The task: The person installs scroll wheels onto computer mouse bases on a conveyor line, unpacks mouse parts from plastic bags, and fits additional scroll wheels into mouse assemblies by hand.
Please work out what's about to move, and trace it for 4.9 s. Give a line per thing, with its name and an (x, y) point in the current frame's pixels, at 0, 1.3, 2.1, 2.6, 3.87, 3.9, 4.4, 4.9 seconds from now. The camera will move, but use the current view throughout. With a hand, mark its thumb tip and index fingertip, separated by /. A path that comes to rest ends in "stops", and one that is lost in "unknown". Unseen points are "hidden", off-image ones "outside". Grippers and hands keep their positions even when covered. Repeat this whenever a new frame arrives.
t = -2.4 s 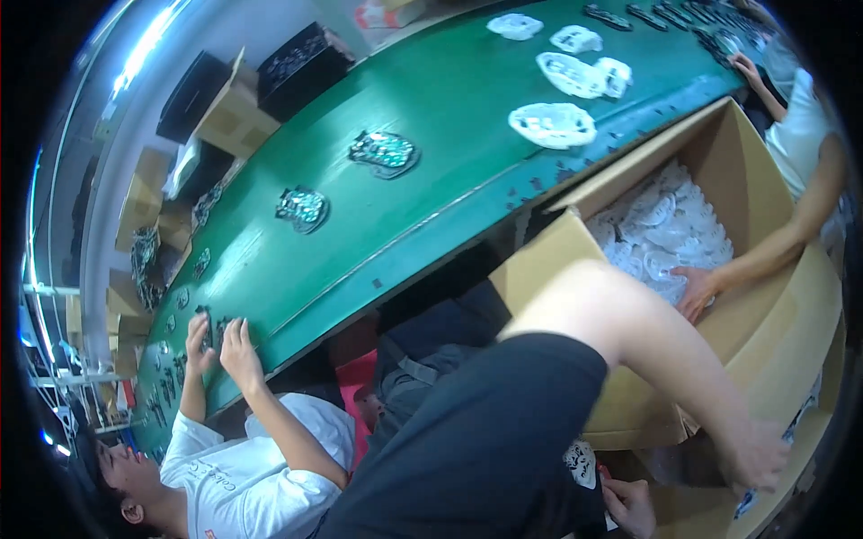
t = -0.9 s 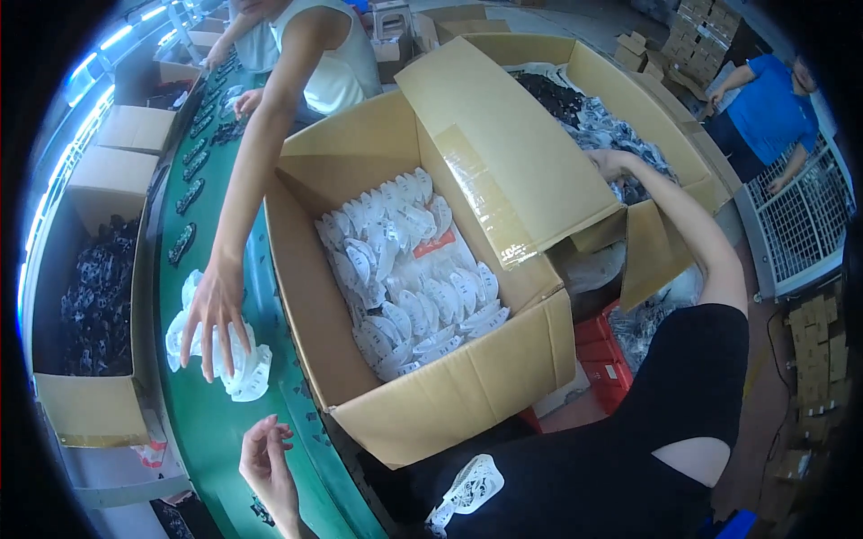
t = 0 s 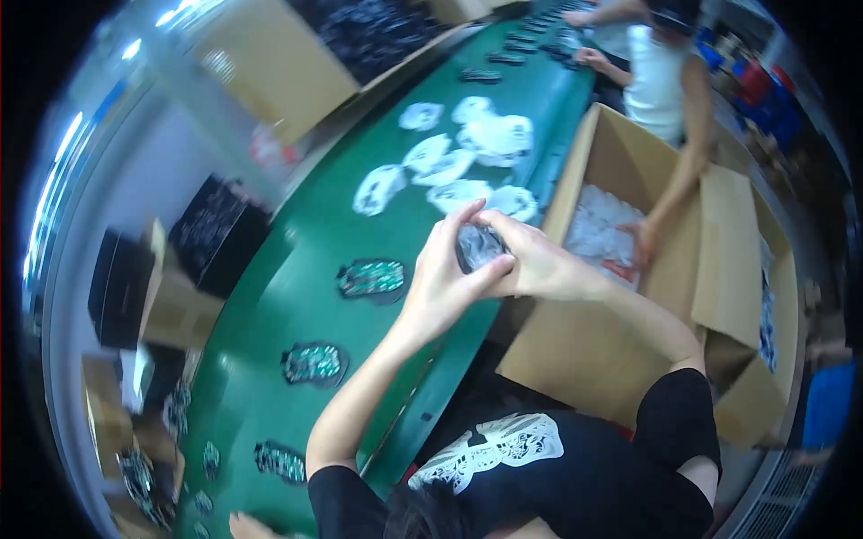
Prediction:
clear plastic bag: (480, 247) (338, 271) (369, 207) (398, 193) (418, 175) (419, 174) (420, 193) (404, 148)
black plastic mouse frame: hidden (366, 242) (392, 211) (422, 199) (436, 193) (438, 193) (439, 203) (429, 199)
left hand: (505, 270)/(473, 204) (371, 266)/(378, 241) (380, 222)/(409, 205) (395, 190)/(397, 181) (416, 182)/(409, 177) (423, 179)/(415, 174) (417, 188)/(420, 180) (440, 170)/(430, 169)
right hand: (483, 293)/(467, 220) (414, 266)/(393, 231) (423, 208)/(421, 198) (435, 188)/(434, 181) (453, 168)/(450, 158) (453, 169)/(450, 160) (449, 190)/(447, 182) (457, 166)/(461, 158)

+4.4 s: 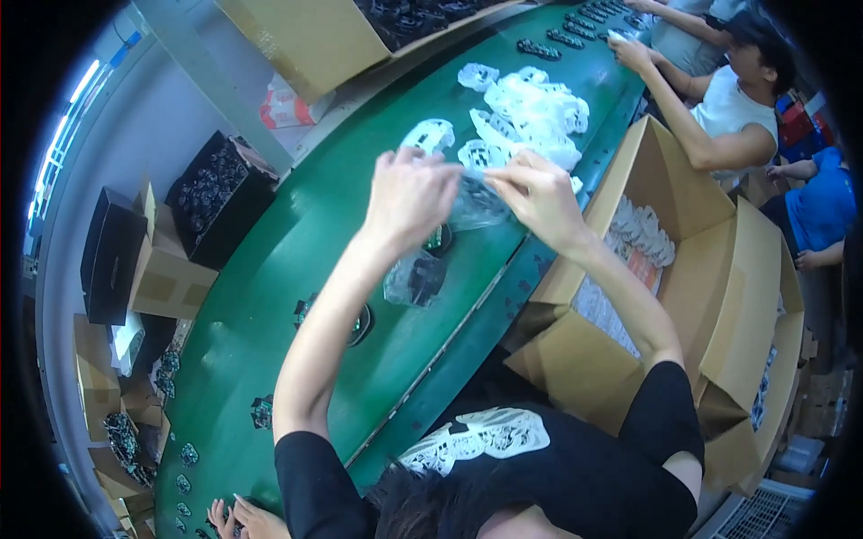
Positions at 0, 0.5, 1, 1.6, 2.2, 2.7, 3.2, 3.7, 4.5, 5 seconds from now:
clear plastic bag: (476, 201) (479, 146) (516, 223) (491, 271) (491, 271) (491, 271) hidden hidden hidden hidden
clear plastic bag: (415, 278) (415, 278) (419, 258) (426, 265) (423, 246) (417, 285) (448, 273) (483, 240) (427, 290) (405, 295)
black plastic mouse frame: (476, 197) (467, 192) (467, 192) (467, 192) (467, 192) (467, 192) (467, 192) (467, 192) (481, 186) (476, 176)
black plastic mouse frame: (423, 279) (423, 279) (423, 255) (433, 265) (449, 222) (415, 282) (438, 275) (448, 259) (462, 236) (447, 268)
left hand: (454, 176)/(457, 166) (487, 162)/(474, 158) (421, 271)/(413, 223) (422, 296)/(429, 273) (394, 291)/(365, 238) (415, 264)/(415, 252) (405, 261)/(413, 247) (436, 238)/(413, 234) (437, 253)/(415, 217) (434, 261)/(420, 248)
right hand: (489, 183)/(489, 174) (506, 160)/(510, 150) (508, 160)/(515, 166) (443, 264)/(424, 248) (472, 255)/(468, 241) (481, 256)/(470, 232) (469, 243)/(466, 235) (495, 203)/(493, 194) (470, 181)/(475, 145) (448, 158)/(449, 151)

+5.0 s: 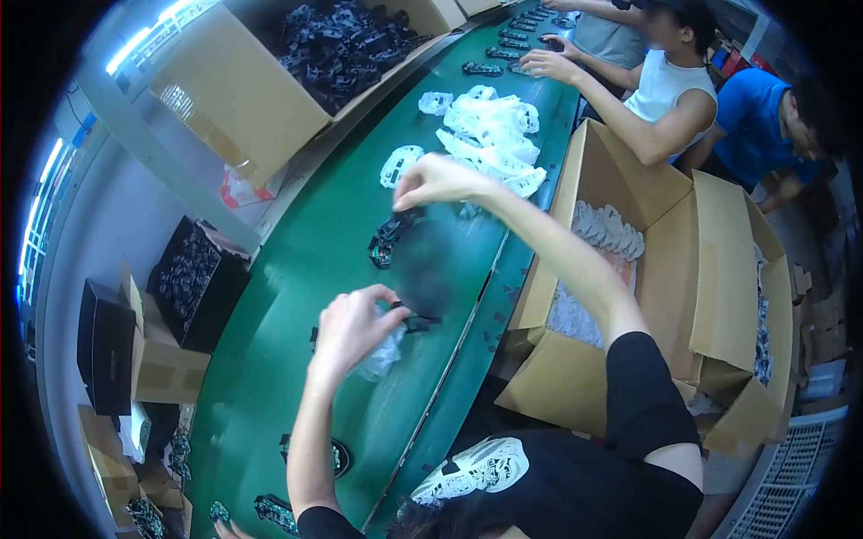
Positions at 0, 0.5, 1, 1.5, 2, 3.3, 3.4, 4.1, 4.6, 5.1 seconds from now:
clear plastic bag: (380, 353) (390, 340) (365, 335) (400, 325) (354, 315) (623, 385) (680, 406) (633, 369) hidden hidden
black plastic mouse frame: (428, 223) (421, 216) (413, 208) (426, 241) (404, 22) hidden hidden hidden hidden hidden
black plastic mouse frame: (415, 319) (427, 303) (383, 276) (412, 255) (404, 22) hidden hidden hidden hidden hidden
black plastic mouse frame: (391, 232) (379, 245) (409, 206) (425, 237) (404, 22) hidden hidden hidden hidden hidden
cardboard box of bagged black parts: (752, 317) (752, 317) (752, 317) (752, 317) (752, 317) (752, 317) (752, 317) (751, 334) (756, 332) (745, 288)
left hand: (402, 315)/(387, 305) (414, 306)/(394, 275) (377, 286)/(366, 283) (408, 270)/(396, 266) (351, 272)/(335, 240) (631, 366)/(640, 347) (659, 435)/(687, 356) (720, 366)/(746, 355) (748, 353)/(748, 349) (761, 306)/(755, 305)
right hand: (397, 214)/(396, 205) (363, 260)/(360, 222) (381, 210)/(384, 213) (405, 259)/(392, 230) (410, 24)/(420, 32) (628, 394)/(634, 381) (672, 406)/(677, 391) (644, 369)/(642, 363) (650, 364)/(656, 359) (634, 433)/(635, 424)

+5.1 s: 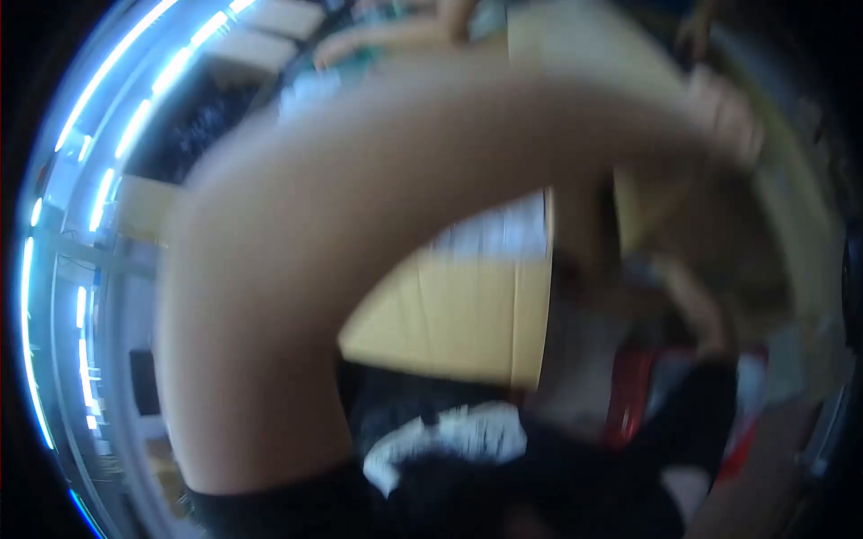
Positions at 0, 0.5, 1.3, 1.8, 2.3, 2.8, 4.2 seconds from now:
cardboard box of bagged black parts: (715, 148) (724, 207) (716, 190) (716, 190) hidden hidden hidden
black mouse base with green circuit board: (294, 267) (294, 267) (294, 267) (294, 267) (299, 273) (286, 293) (286, 293)
handful of scroll wheels: hidden hidden hidden hidden hidden (230, 289) (259, 374)
left hand: (727, 147)/(719, 150) (707, 219)/(701, 215) (611, 277)/(646, 263) (323, 269)/(321, 249) (311, 297)/(314, 282) (264, 324)/(265, 311) (206, 355)/(194, 347)
right hand: (631, 389)/(636, 378) (633, 358)/(644, 344) (482, 377)/(484, 365) (352, 323)/(363, 324) (220, 300)/(220, 292) (232, 309)/(231, 298) (267, 367)/(260, 357)

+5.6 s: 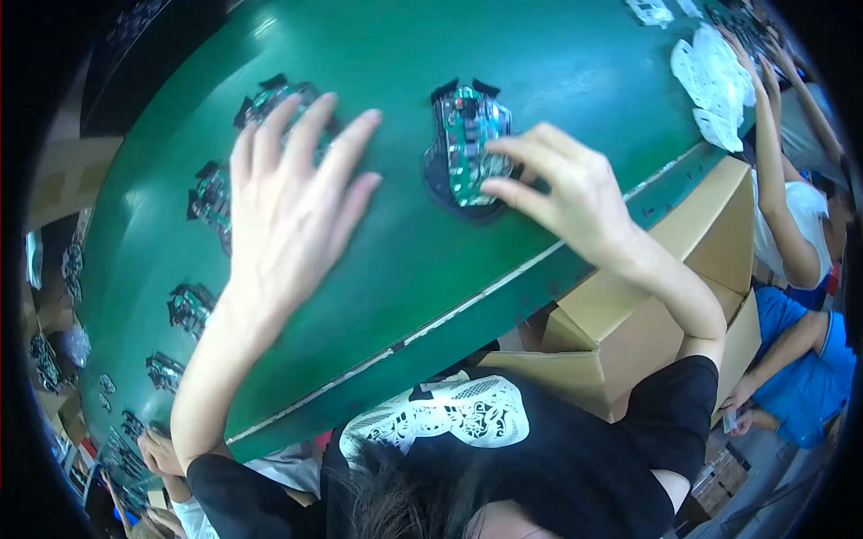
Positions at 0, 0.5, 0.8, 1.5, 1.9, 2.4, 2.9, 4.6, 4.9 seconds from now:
black mouse base with green circuit board: (469, 148) (463, 176) (459, 194) (468, 180) (487, 166) (479, 164) (486, 185) (533, 108) outside
black and silver scroll wheel: (496, 167) (490, 134) (451, 156) (468, 159) (473, 163) (454, 198) (456, 208) (500, 114) hidden
left hand: (355, 184)/(371, 124) (440, 239)/(475, 183) (422, 258)/(466, 206) (430, 260)/(473, 207) (433, 244)/(477, 209) (421, 247)/(480, 211) (421, 266)/(483, 224) (311, 234)/(320, 79) (286, 234)/(284, 121)
right hand: (494, 188)/(498, 151) (490, 136)/(485, 112) (458, 166)/(452, 138) (492, 181)/(467, 140) (509, 181)/(468, 150) (546, 171)/(509, 129) (524, 251)/(531, 233) (529, 223)/(510, 177) outside

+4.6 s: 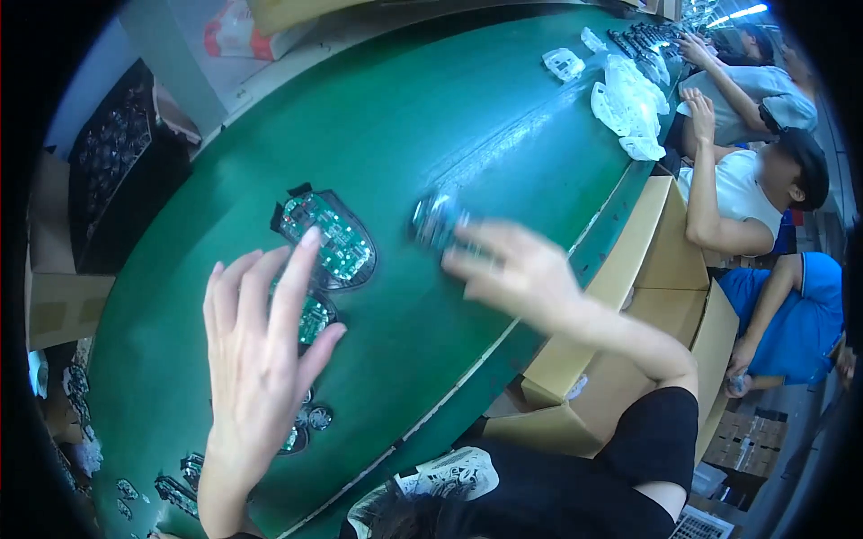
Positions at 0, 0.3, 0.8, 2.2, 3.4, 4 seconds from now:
black mouse base with green circuit board: (452, 229) (505, 47) (443, 93) (443, 93) hidden hidden
black mouse base with green circuit board: (328, 237) (328, 237) (350, 219) (464, 291) (448, 321) (449, 314)
black and silver scroll wheel: hidden hidden (291, 369) (429, 274) (422, 313) (430, 309)
left hand: (318, 338)/(315, 240) (297, 339)/(288, 261) (301, 258)/(314, 210) (409, 351)/(440, 309) (395, 364)/(451, 319) (402, 360)/(457, 317)
right hand: (472, 298)/(450, 269) (515, 71)/(505, 49) (342, 380)/(312, 374) (452, 292)/(422, 254) (505, 316)/(503, 302) (492, 328)/(492, 319)

